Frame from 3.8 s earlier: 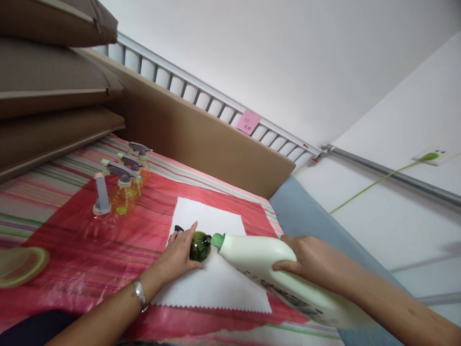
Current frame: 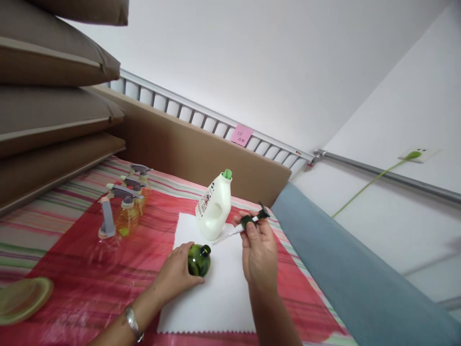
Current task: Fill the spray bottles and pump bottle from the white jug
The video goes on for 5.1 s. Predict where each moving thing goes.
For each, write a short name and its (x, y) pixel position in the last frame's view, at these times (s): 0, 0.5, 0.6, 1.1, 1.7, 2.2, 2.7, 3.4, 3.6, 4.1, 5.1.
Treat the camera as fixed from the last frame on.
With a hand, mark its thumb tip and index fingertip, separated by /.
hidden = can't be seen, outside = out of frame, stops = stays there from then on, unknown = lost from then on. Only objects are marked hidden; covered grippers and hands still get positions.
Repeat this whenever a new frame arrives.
black pump head with tube: (252, 219) (208, 243) (207, 245) (208, 248) (209, 249) (207, 250) (205, 250) stops
left hand: (200, 279)/(194, 243) (200, 282)/(195, 245) (201, 283)/(195, 245) (201, 283)/(196, 246) (201, 284)/(195, 246) (200, 285)/(196, 248) (200, 286)/(196, 250) (200, 286)/(196, 253) stops
right hand: (248, 221)/(249, 214) (208, 245)/(208, 238) (207, 249)/(207, 241) (203, 254)/(207, 245) (204, 254)/(204, 244) (203, 255)/(207, 241) (202, 257)/(205, 247) (203, 257)/(206, 242) (201, 256)/(204, 247) (200, 255)/(203, 242) (199, 257)/(203, 247)

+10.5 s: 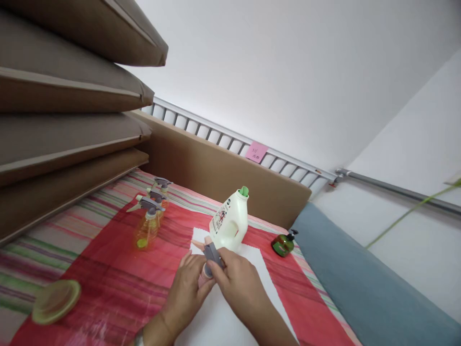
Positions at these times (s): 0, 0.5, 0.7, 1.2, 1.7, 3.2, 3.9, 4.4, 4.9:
clear pink spray bottle: (204, 282) (205, 289) (205, 287) (208, 289) (213, 274) (210, 277) (263, 287) (216, 274) (215, 278)
grey and pink spray head with tube: (212, 254) (201, 244) (198, 243) (185, 236) (179, 230) (175, 228) (165, 226) (190, 249) (192, 251)
left hand: (216, 277)/(216, 268) (210, 262)/(209, 257) (208, 260)/(207, 255) (196, 248)/(199, 240) (187, 236)/(192, 237) (181, 234)/(190, 236) (175, 233)/(176, 237) (201, 255)/(209, 253) (204, 259)/(211, 259)

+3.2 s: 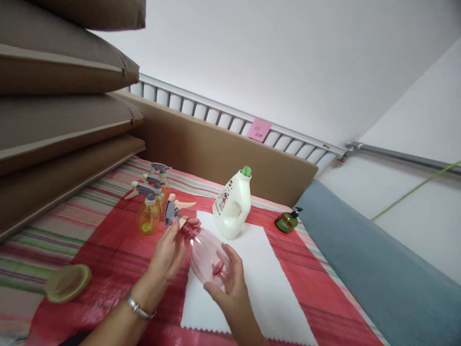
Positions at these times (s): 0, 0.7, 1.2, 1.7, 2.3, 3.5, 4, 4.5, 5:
white jug with green spout: (233, 204) (233, 204) (233, 204) (233, 204) (233, 204) (322, 289) (323, 295) (319, 295) (318, 291)
clear pink spray bottle: (207, 257) (265, 262) (217, 253) (216, 256) (216, 260) (213, 264) stops
grey and pink spray head with tube: (172, 210) (161, 210) (190, 230) (193, 232) (184, 228) (186, 226) (192, 230) (195, 232) (196, 233)
left hand: (178, 216)/(188, 218) (172, 216)/(174, 219) (201, 235)/(210, 233) (204, 239)/(212, 238) (195, 233)/(203, 234) (196, 230)/(211, 229) (204, 234)/(218, 227) (206, 236)/(221, 231) (207, 235)/(222, 232)
right hand: (209, 281)/(225, 247) (275, 282)/(268, 264) (215, 269)/(226, 248) unknown

